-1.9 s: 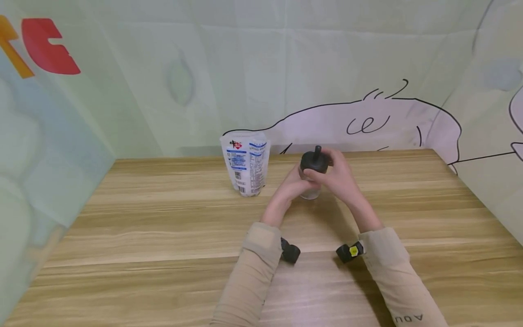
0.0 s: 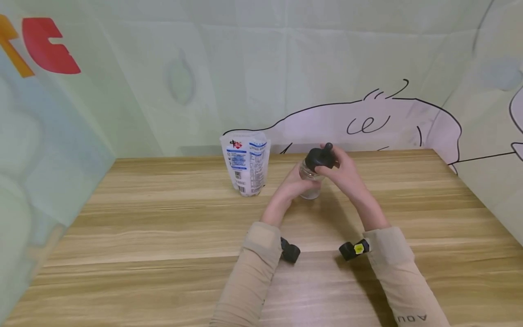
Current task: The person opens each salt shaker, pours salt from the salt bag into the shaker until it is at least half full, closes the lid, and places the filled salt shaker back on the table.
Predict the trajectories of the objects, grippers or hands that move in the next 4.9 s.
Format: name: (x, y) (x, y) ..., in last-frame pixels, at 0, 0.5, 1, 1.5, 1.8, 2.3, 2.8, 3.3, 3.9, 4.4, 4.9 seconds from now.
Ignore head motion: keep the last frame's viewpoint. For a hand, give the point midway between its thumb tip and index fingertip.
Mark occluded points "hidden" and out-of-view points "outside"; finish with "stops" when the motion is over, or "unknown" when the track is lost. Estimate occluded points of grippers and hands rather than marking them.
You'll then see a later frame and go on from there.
black salt shaker lid: (320, 159) (324, 160) (327, 161) (328, 162) (331, 162) (334, 165) (338, 167) (343, 172) (344, 181) (344, 186) (346, 190)
right hand: (308, 157) (311, 158) (313, 160) (315, 161) (318, 161) (319, 165) (323, 167) (328, 172) (330, 181) (329, 186) (331, 191)

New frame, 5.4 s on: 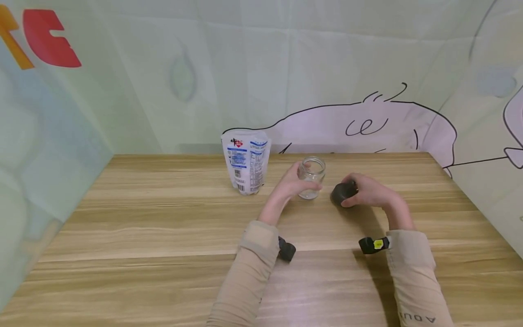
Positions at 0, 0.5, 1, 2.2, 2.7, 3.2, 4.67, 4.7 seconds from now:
left hand: (305, 174) (305, 173) (305, 174) (304, 168) (303, 166) (299, 160) (302, 142) (302, 141)
right hand: (330, 193) (329, 196) (329, 197) (326, 182) (326, 176) (326, 172) (324, 158) (323, 157)

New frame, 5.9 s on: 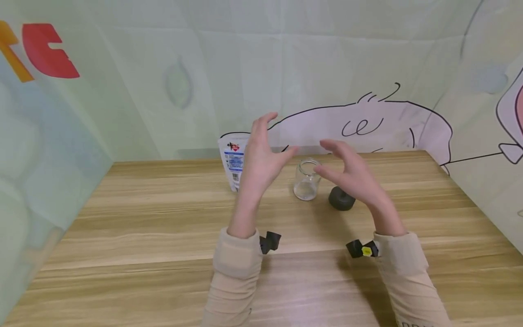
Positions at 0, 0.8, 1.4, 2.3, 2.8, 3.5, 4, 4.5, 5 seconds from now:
left hand: (277, 131) (245, 130) (229, 131) (221, 136) (221, 139) (222, 144) (226, 147) stops

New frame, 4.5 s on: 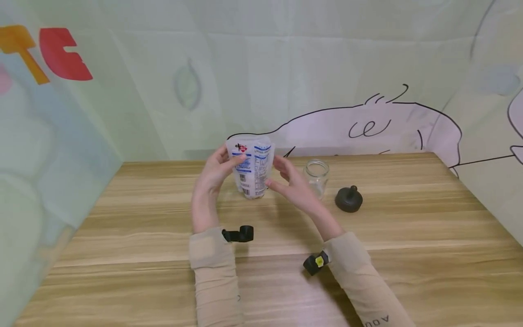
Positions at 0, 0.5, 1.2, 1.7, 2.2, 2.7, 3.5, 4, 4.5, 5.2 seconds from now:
left hand: (234, 149) (235, 151) (237, 157) (237, 161) (238, 164) (240, 167) (241, 171) (241, 171) (241, 168) (242, 164)
right hand: (260, 168) (257, 173) (251, 175) (249, 176) (248, 177) (249, 177) (249, 176) stops

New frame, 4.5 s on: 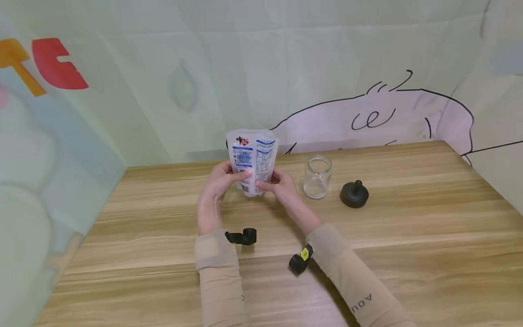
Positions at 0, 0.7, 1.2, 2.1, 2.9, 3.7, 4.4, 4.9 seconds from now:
white and blue salt bag: (252, 163) (255, 159) (259, 159) (265, 158) (266, 157) (269, 156) (274, 154) (276, 154)
left hand: (240, 168) (241, 164) (243, 163) (249, 161) (247, 153) (249, 152) (254, 148) (256, 147)

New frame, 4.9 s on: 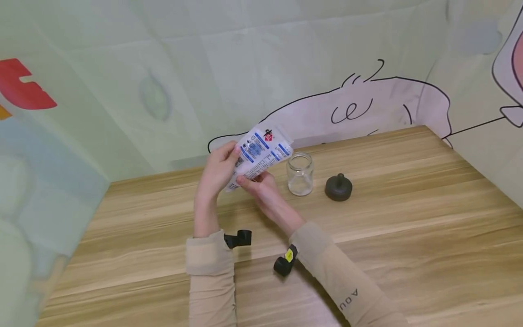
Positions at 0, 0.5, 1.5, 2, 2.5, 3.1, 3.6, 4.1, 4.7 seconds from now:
white and blue salt bag: (256, 155) (256, 154) (262, 152) (262, 152) (264, 152) stops
left hand: (234, 150) (235, 149) (241, 146) (242, 145) (245, 144) (246, 143) (246, 141) (249, 139) (250, 138)

